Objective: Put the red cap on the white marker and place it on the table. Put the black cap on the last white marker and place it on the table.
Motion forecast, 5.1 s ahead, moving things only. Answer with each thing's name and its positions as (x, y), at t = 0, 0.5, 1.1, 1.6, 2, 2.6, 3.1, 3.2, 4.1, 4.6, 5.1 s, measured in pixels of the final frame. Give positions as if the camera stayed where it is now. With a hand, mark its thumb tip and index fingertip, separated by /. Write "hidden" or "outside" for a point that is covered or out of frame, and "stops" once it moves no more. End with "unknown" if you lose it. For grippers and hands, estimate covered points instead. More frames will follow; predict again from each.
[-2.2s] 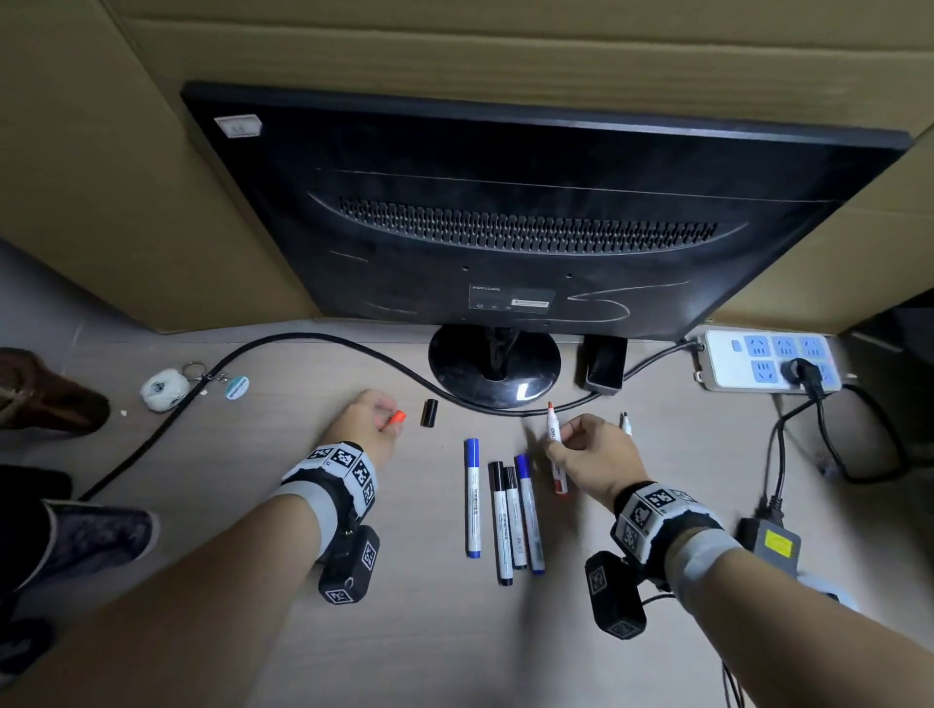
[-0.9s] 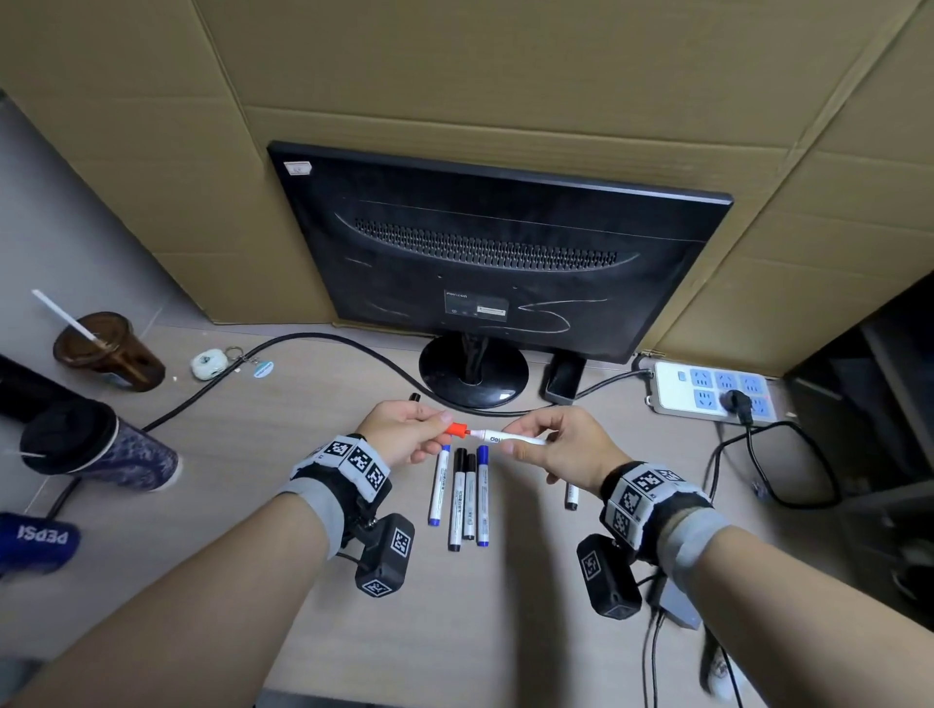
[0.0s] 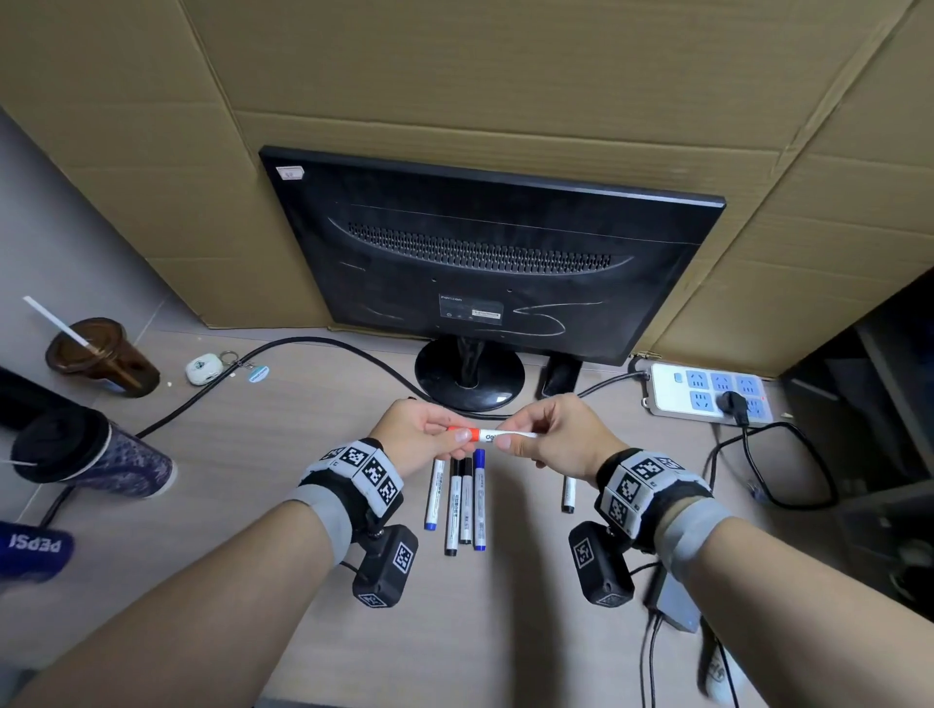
red marker cap: (466, 435) (485, 427) (488, 464) stops
white marker with red end: (504, 435) (508, 467) (492, 505) stops
black marker cap: (409, 401) (409, 401) (409, 401) (409, 401) (409, 402) (400, 415) (401, 426) (404, 425) (428, 441) (444, 438) (451, 445)
white marker with black end: (569, 493) (569, 493) (569, 493) (552, 446) (491, 417) (482, 416) (482, 435) (486, 440) (469, 448) (478, 446) (483, 450)
left hand: (467, 435)/(476, 430) (466, 420)/(464, 406) (420, 432)/(423, 429) (426, 427)/(427, 425) (411, 404)/(393, 387) (396, 423)/(411, 410) (401, 440)/(410, 427) (404, 438)/(412, 426) (432, 456)/(441, 439) (449, 449)/(458, 435) (455, 454)/(464, 444)
right hand: (496, 441)/(499, 438) (496, 461)/(508, 459) (505, 466)/(520, 484) (552, 474)/(561, 488) (504, 459)/(504, 449) (498, 450)/(500, 443) (494, 457)/(496, 445) (498, 461)/(497, 448) (488, 460)/(476, 452) (498, 455)/(493, 457) (501, 461)/(497, 461)

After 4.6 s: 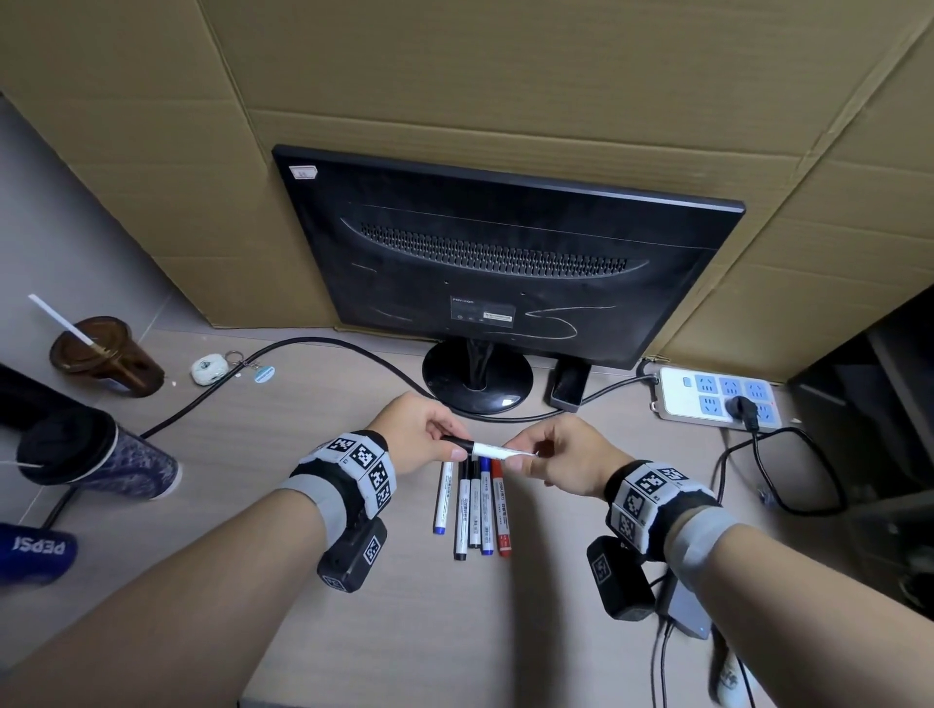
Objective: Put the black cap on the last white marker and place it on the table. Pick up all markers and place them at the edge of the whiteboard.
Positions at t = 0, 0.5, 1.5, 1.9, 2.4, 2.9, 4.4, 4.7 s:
red marker cap: (496, 469) (496, 469) (496, 469) (496, 469) (496, 469) (496, 469) (226, 451) outside
white marker with red end: (501, 511) (501, 511) (501, 511) (501, 511) (501, 511) (501, 511) (241, 503) outside
black marker cap: (457, 442) (464, 450) (538, 459) (539, 464) (535, 460) (511, 450) hidden hidden
white marker with black end: (499, 453) (505, 458) (550, 501) (551, 506) (547, 500) (517, 467) (289, 546) (138, 701)
blue-capped marker: (442, 496) (442, 496) (442, 496) (436, 469) (447, 456) (416, 456) (173, 529) outside
black-capped marker: (463, 511) (463, 511) (463, 511) (441, 500) (451, 467) (420, 466) (150, 561) outside
dark gray-capped marker: (474, 507) (474, 507) (474, 507) (474, 507) (474, 507) (427, 467) hidden hidden
blue-capped marker: (486, 507) (486, 507) (486, 507) (486, 507) (486, 507) (486, 507) (238, 520) outside
left hand: (462, 453)/(471, 439) (468, 458)/(477, 448) (470, 496)/(431, 464) (446, 498)/(429, 478) (466, 483)/(449, 479) (433, 482)/(419, 488) (178, 522)/(192, 516) outside
right hand: (511, 460)/(506, 461) (514, 465)/(510, 466) (524, 493)/(531, 495) (524, 497)/(535, 499) (512, 497)/(529, 491) (476, 497)/(509, 474) (215, 507)/(227, 520) outside/(15, 694)

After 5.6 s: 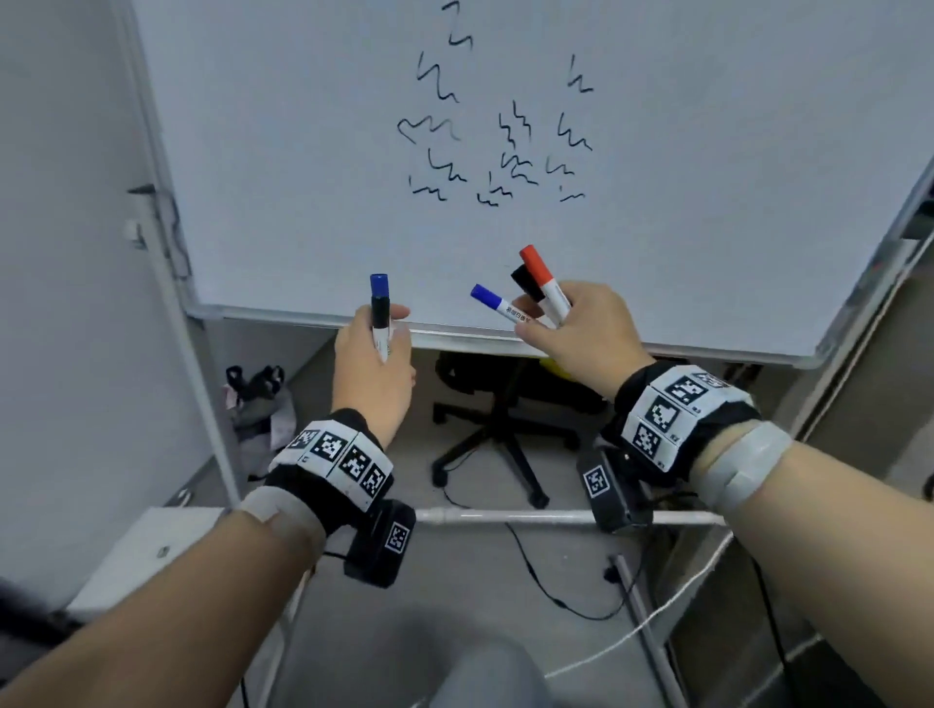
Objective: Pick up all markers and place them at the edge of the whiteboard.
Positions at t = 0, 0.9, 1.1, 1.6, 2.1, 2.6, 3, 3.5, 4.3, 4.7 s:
red marker cap: (536, 264) (403, 297) (408, 293) (412, 275) (387, 305) (414, 269) (405, 304) (391, 323) stops
white marker with red end: (556, 298) (431, 313) (435, 311) (435, 301) (412, 318) (434, 289) (440, 314) (421, 327) (432, 330) (432, 330)
black marker cap: (527, 282) (407, 315) (410, 310) (397, 301) (385, 327) (388, 338) stops
white marker with black end: (547, 308) (434, 327) (438, 323) (428, 311) (412, 332) (427, 343) stops
blue-capped marker: (379, 289) (327, 311) (324, 313) (321, 319) (323, 322) (326, 317) (350, 319) (353, 320) (356, 334) (457, 345)
dark gray-capped marker: (381, 333) (332, 358) (329, 359) (324, 365) (326, 368) (329, 362) (351, 362) (352, 363) (346, 353) (430, 369)
blue-capped marker: (511, 311) (406, 330) (407, 331) (409, 330) (409, 330) (409, 330) (409, 330) hidden hidden hidden
left hand: (397, 323)/(411, 309) (344, 345)/(354, 338) (341, 345)/(351, 340) (338, 350)/(348, 343) (340, 355)/(350, 348) (343, 351)/(353, 340) (367, 347)/(368, 332) (371, 349)/(373, 349) (373, 338)/(385, 340) (466, 356)/(474, 355)
right hand: (522, 323)/(519, 310) (422, 330)/(430, 331) (422, 332)/(436, 330) (408, 309)/(426, 306) (399, 326)/(418, 319) (415, 295)/(429, 282) (427, 312)/(428, 307) (413, 322)/(410, 313) (429, 295)/(425, 292) (459, 312)/(464, 321)

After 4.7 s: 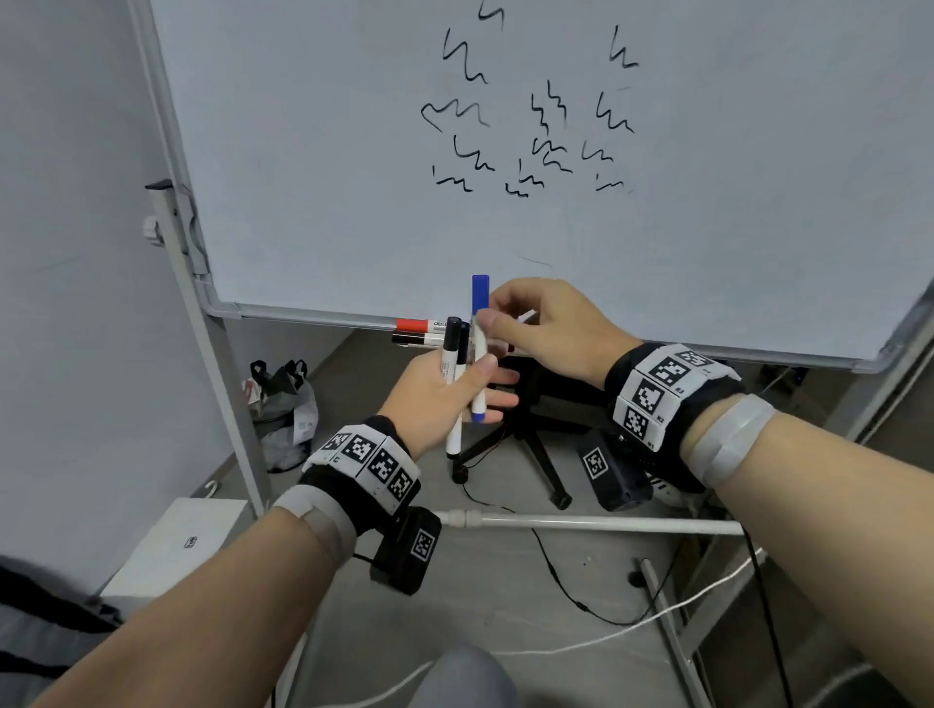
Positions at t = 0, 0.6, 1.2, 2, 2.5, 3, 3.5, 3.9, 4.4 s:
blue-capped marker: (480, 347) (569, 335) (552, 342) (558, 345) stops
black-capped marker: (463, 358) hidden hidden (526, 380) (586, 310) (563, 334) (549, 334) stops
dark gray-capped marker: (451, 372) (478, 379) (477, 381) (506, 378) (487, 380) (481, 378) (489, 376) (526, 368) (582, 319)
left hand: (489, 359)/(498, 357) (508, 350)/(508, 372) (504, 360)/(509, 380) (546, 366)/(540, 411) (511, 343)/(526, 378) (506, 346)/(514, 382) (523, 384)/(517, 385) (554, 396)/(555, 397) (524, 395)/(527, 371)
right hand: (482, 313)/(487, 322) (565, 334)/(568, 330) (556, 341)/(550, 334) (529, 340)/(528, 343) (564, 313)/(561, 302) (557, 334)/(548, 322) (553, 321)/(545, 316) (528, 343)/(526, 331) (567, 318)/(564, 310)

